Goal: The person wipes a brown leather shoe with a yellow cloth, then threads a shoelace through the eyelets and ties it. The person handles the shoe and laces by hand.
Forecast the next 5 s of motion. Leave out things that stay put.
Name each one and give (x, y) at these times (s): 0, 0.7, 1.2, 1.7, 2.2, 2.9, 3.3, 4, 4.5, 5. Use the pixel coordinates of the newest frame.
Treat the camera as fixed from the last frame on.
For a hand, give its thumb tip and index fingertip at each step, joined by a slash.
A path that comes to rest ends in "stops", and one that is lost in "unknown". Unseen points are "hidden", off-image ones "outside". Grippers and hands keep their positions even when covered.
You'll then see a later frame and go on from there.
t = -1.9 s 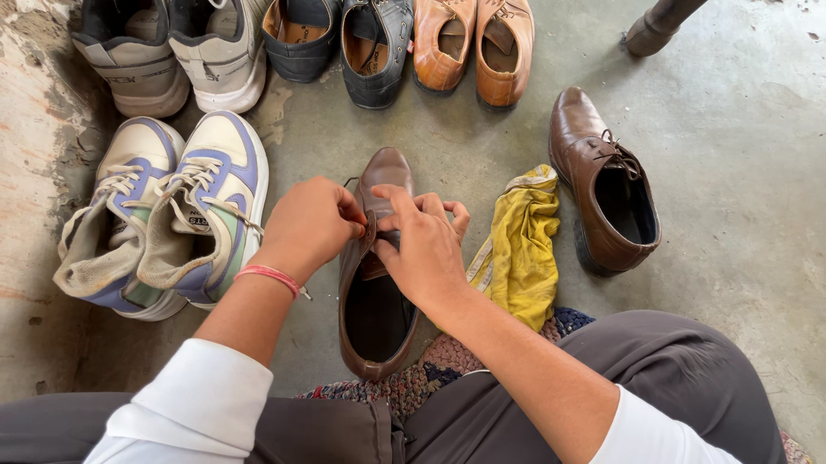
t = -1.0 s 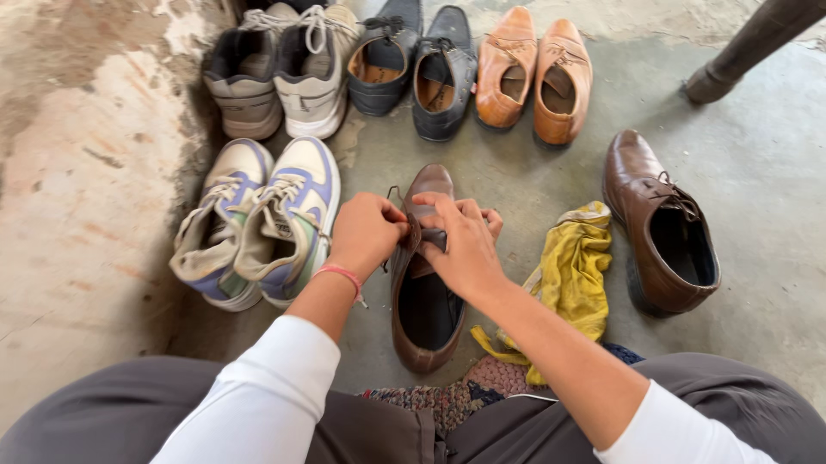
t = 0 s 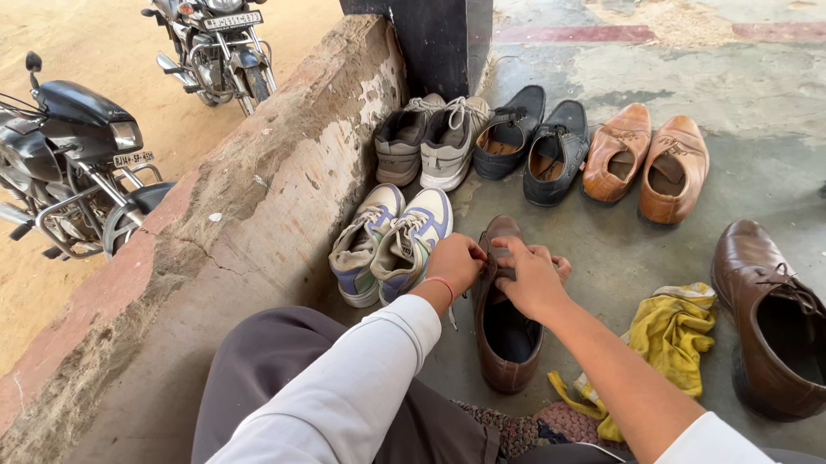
brown leather shoe: (506, 307) (501, 305) (504, 299) (508, 291) (509, 280) (522, 281) stops
dark brown shoelace: (489, 260) (487, 261) (488, 254) (493, 253) (491, 250) (491, 252) (492, 251) (504, 246) stops
left hand: (482, 266)/(484, 260) (478, 262)/(481, 259) (483, 254)/(483, 243) (486, 257)/(481, 235) (489, 252)/(489, 234) (489, 261)/(492, 251) (490, 258)/(487, 249) (505, 254)/(489, 241) (504, 250)/(490, 239) (508, 258)/(492, 244)
right hand: (501, 288)/(497, 245) (496, 288)/(502, 246) (504, 287)/(508, 244) (514, 299)/(514, 265) (511, 270)/(512, 259) (521, 270)/(521, 262) (524, 271)/(523, 262) (530, 268)/(526, 257) (526, 269)/(524, 258) (520, 271)/(522, 257)

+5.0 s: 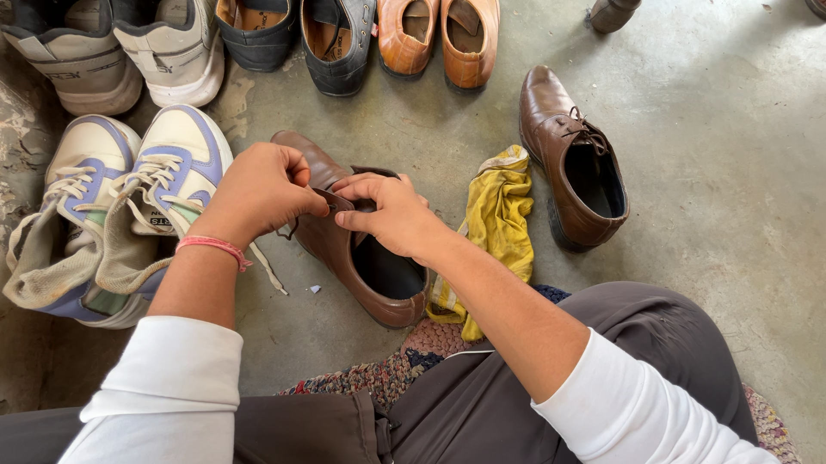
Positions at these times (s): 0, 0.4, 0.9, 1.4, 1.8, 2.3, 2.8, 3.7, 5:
dark brown shoelace: (314, 200) (314, 201) (306, 200) (307, 200) (309, 201) (317, 212) (315, 213) (312, 215) (304, 220)
left hand: (319, 210)/(289, 199) (319, 212)/(291, 203) (307, 212)/(284, 204) (306, 209)/(284, 204) (308, 210)/(285, 205) (320, 220)/(296, 207) (313, 218)/(289, 212) (313, 218)/(288, 213) (317, 218)/(301, 211)
right hand: (341, 223)/(338, 200) (338, 223)/(334, 202) (343, 222)/(335, 206) (343, 221)/(335, 203) (343, 221)/(335, 204) (337, 239)/(328, 208) stops

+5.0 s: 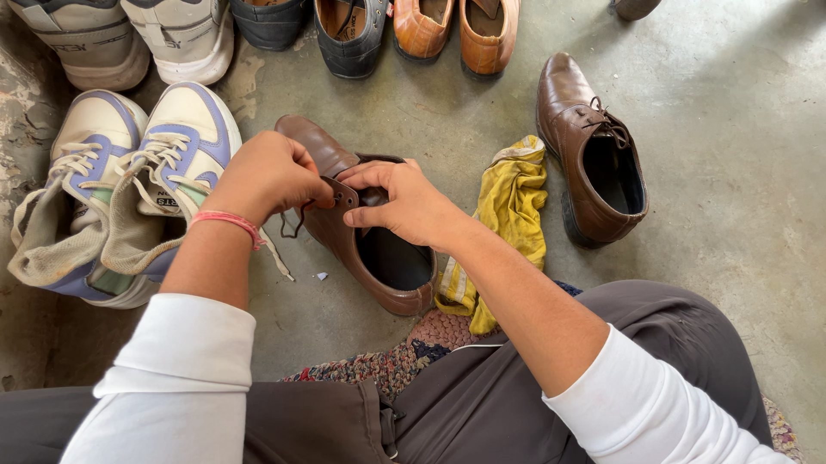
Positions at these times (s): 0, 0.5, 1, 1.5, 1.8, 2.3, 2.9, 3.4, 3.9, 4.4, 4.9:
dark brown shoelace: (312, 204) (295, 213) (298, 202) (307, 206) (319, 204) (320, 202) (332, 201) (325, 203) (329, 201) (331, 186) (352, 172)
left hand: (326, 202)/(309, 194) (312, 205)/(309, 198) (301, 204)/(300, 201) (318, 193)/(314, 196) (328, 194)/(322, 201) (325, 196)/(320, 206) (337, 191)/(322, 203) (332, 193)/(329, 205) (339, 197)/(332, 204) (325, 168)/(323, 191) (291, 173)/(278, 181)
right hand: (348, 223)/(341, 191) (350, 221)/(340, 199) (353, 215)/(338, 187) (351, 215)/(338, 191) (350, 216)/(341, 192) (350, 218)/(343, 198) (351, 221)/(343, 192) (352, 219)/(343, 193) (363, 192)/(347, 182) (361, 203)/(354, 185) (400, 179)/(405, 171)

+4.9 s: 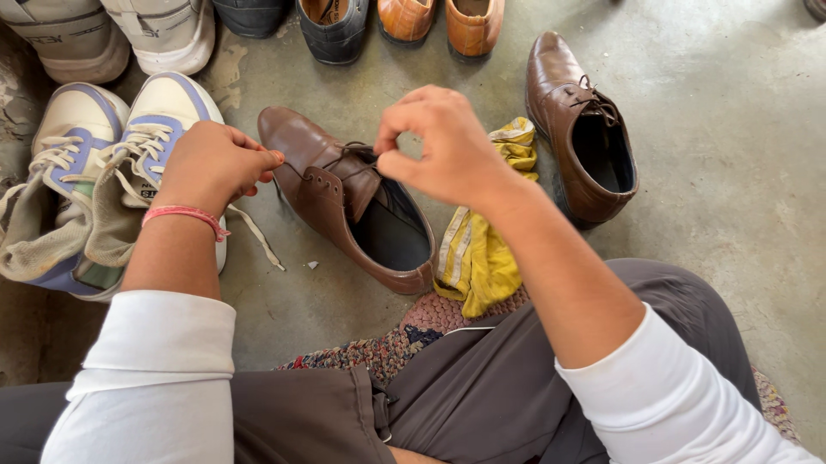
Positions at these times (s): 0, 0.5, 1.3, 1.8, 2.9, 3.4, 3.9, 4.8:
brown leather shoe: (347, 201) (347, 201) (365, 216) (414, 274) (357, 220) (353, 221) (359, 221) (351, 222)
dark brown shoelace: (338, 157) (384, 160) (418, 178) (452, 304) (389, 183) (403, 155) (404, 160) (378, 192)
left hand: (278, 161)/(266, 169) (290, 148)/(272, 164) (326, 214)/(333, 153) (382, 315)/(369, 301) (361, 182)/(335, 157) (364, 182)/(337, 160) (357, 183)/(349, 175) (356, 180)/(346, 163)
right hand: (385, 161)/(390, 153) (531, 80)/(554, 92) (608, 67)/(612, 63) (415, 252)/(398, 249) (415, 198)/(418, 198) (516, 69)/(501, 92) (542, 48)/(531, 83) (398, 188)/(391, 176)

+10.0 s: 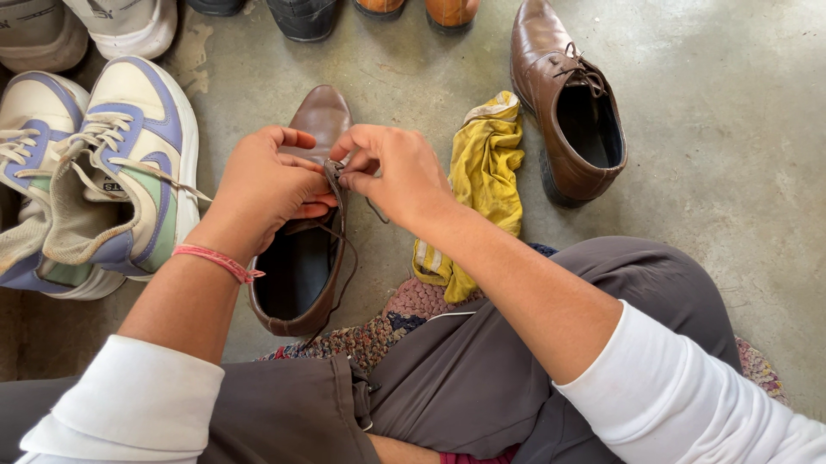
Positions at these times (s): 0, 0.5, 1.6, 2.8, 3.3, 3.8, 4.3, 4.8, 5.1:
left hand: (327, 181)/(313, 144) (319, 175)/(312, 145) (325, 171)/(314, 155) (322, 173)/(306, 148) (322, 175)/(308, 149) (322, 176)/(293, 142) (312, 186)/(265, 139) stops
right hand: (347, 181)/(342, 159) (358, 180)/(354, 171) (349, 182)/(353, 177) (344, 185)/(348, 179) (342, 185)/(346, 177) (347, 187)/(350, 180) (347, 186)/(351, 179) (361, 181)/(364, 175) (341, 184)/(344, 177)

